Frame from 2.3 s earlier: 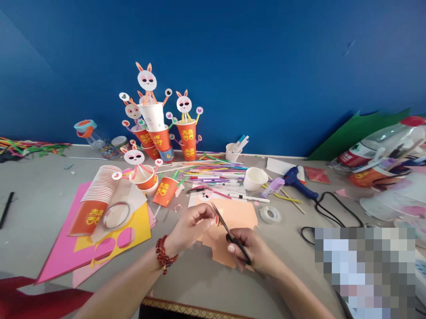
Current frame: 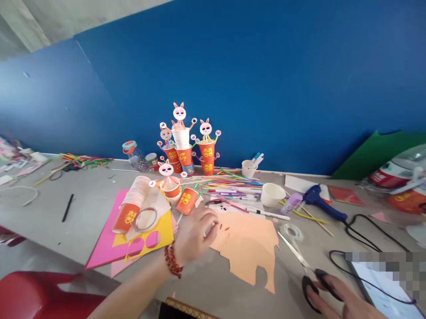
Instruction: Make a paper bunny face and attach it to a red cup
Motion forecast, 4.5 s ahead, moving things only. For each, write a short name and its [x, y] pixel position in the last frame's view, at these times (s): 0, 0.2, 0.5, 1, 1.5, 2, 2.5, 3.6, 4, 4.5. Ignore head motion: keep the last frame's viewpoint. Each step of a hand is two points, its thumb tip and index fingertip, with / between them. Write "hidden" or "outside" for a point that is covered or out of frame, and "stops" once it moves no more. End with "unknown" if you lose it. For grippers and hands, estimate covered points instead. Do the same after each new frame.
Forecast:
black-handled scissors: hidden hidden hidden [300, 272] [300, 270] [309, 272] stops
stack of red paper cups: [132, 205] [132, 205] [134, 201] [105, 189] [229, 204] [252, 205] [272, 219] [341, 134] [283, 155] [277, 159]
left hand: [215, 224]/[219, 226] [171, 209]/[173, 208] [136, 206]/[122, 202] [131, 211]/[114, 201] [229, 235]/[212, 205] [244, 233]/[232, 203] [249, 248]/[236, 207] [246, 243]/[242, 215] [240, 241]/[240, 214] [240, 239]/[245, 220]

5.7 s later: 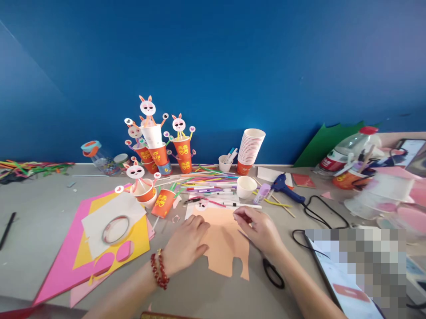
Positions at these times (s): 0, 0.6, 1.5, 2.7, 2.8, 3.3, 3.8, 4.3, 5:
small orange and red paper ear: hidden hidden [206, 229] [206, 231] [206, 231] [211, 232] [215, 233] stops
left hand: [206, 243]/[212, 232] [203, 230]/[207, 229] [201, 223]/[203, 224] [205, 230]/[205, 231] [205, 230]/[205, 231] [202, 230]/[207, 233] [209, 237]/[215, 235] [216, 242]/[218, 228] [213, 238]/[217, 229]
right hand: [238, 215]/[236, 218] [224, 240]/[221, 242] [223, 240]/[219, 239] [223, 240]/[220, 240] [223, 240]/[220, 240] [223, 240]/[220, 240] [221, 239]/[218, 241] [219, 233]/[222, 238] [218, 231]/[222, 239]

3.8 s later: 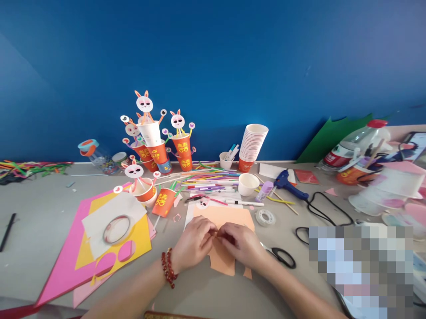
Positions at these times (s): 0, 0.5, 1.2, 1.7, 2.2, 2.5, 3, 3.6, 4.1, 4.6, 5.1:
left hand: [210, 236]/[217, 235] [218, 242]/[219, 228] [214, 238]/[219, 229] [216, 240]/[219, 230] stops

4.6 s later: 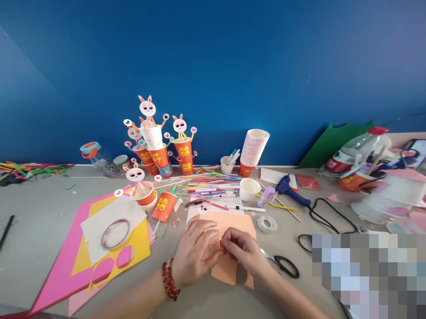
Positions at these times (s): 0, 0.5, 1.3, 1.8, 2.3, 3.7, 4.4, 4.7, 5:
small orange and red paper ear: [220, 242] [220, 242] [207, 228] stops
left hand: [219, 249]/[220, 235] [218, 247]/[220, 239] [206, 231]/[207, 225] [202, 229]/[204, 222] [199, 229]/[204, 224] [212, 241]/[212, 246] [198, 253]/[197, 259] [178, 239]/[180, 247] [176, 219]/[178, 218]

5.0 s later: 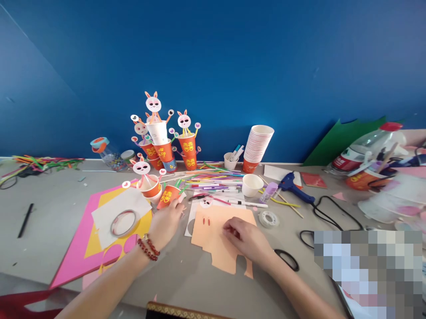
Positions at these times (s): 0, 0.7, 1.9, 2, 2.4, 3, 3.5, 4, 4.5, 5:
small peach paper scraps: hidden [183, 241] hidden hidden hidden hidden [164, 223] [168, 220] [166, 223] [166, 223]
left hand: [180, 211]/[181, 211] [177, 245]/[181, 247] [179, 247]/[186, 249] [180, 246]/[187, 250] [142, 310]/outside [156, 267]/[160, 277] [165, 225]/[169, 227] [166, 232]/[174, 230] [192, 236]/[199, 237] [205, 210]/[206, 211]

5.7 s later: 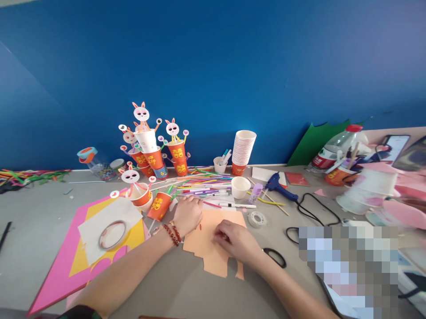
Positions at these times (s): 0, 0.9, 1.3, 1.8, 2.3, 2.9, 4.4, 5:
white paper bunny face: hidden [211, 218] [212, 224] [209, 226] [209, 229] [208, 234] [212, 237] [213, 237]
left hand: [201, 210]/[203, 208] [202, 224]/[207, 222] [210, 236]/[215, 234] [212, 238]/[208, 213] [211, 238]/[208, 218] [197, 227]/[204, 219] [221, 255]/[215, 229] [214, 248]/[214, 226]
right hand: [220, 237]/[217, 238] [218, 227]/[217, 229] [220, 225]/[221, 233] [217, 228]/[220, 236] [216, 228]/[220, 237] [217, 229]/[220, 237] [219, 231]/[224, 239] [217, 225]/[219, 235]

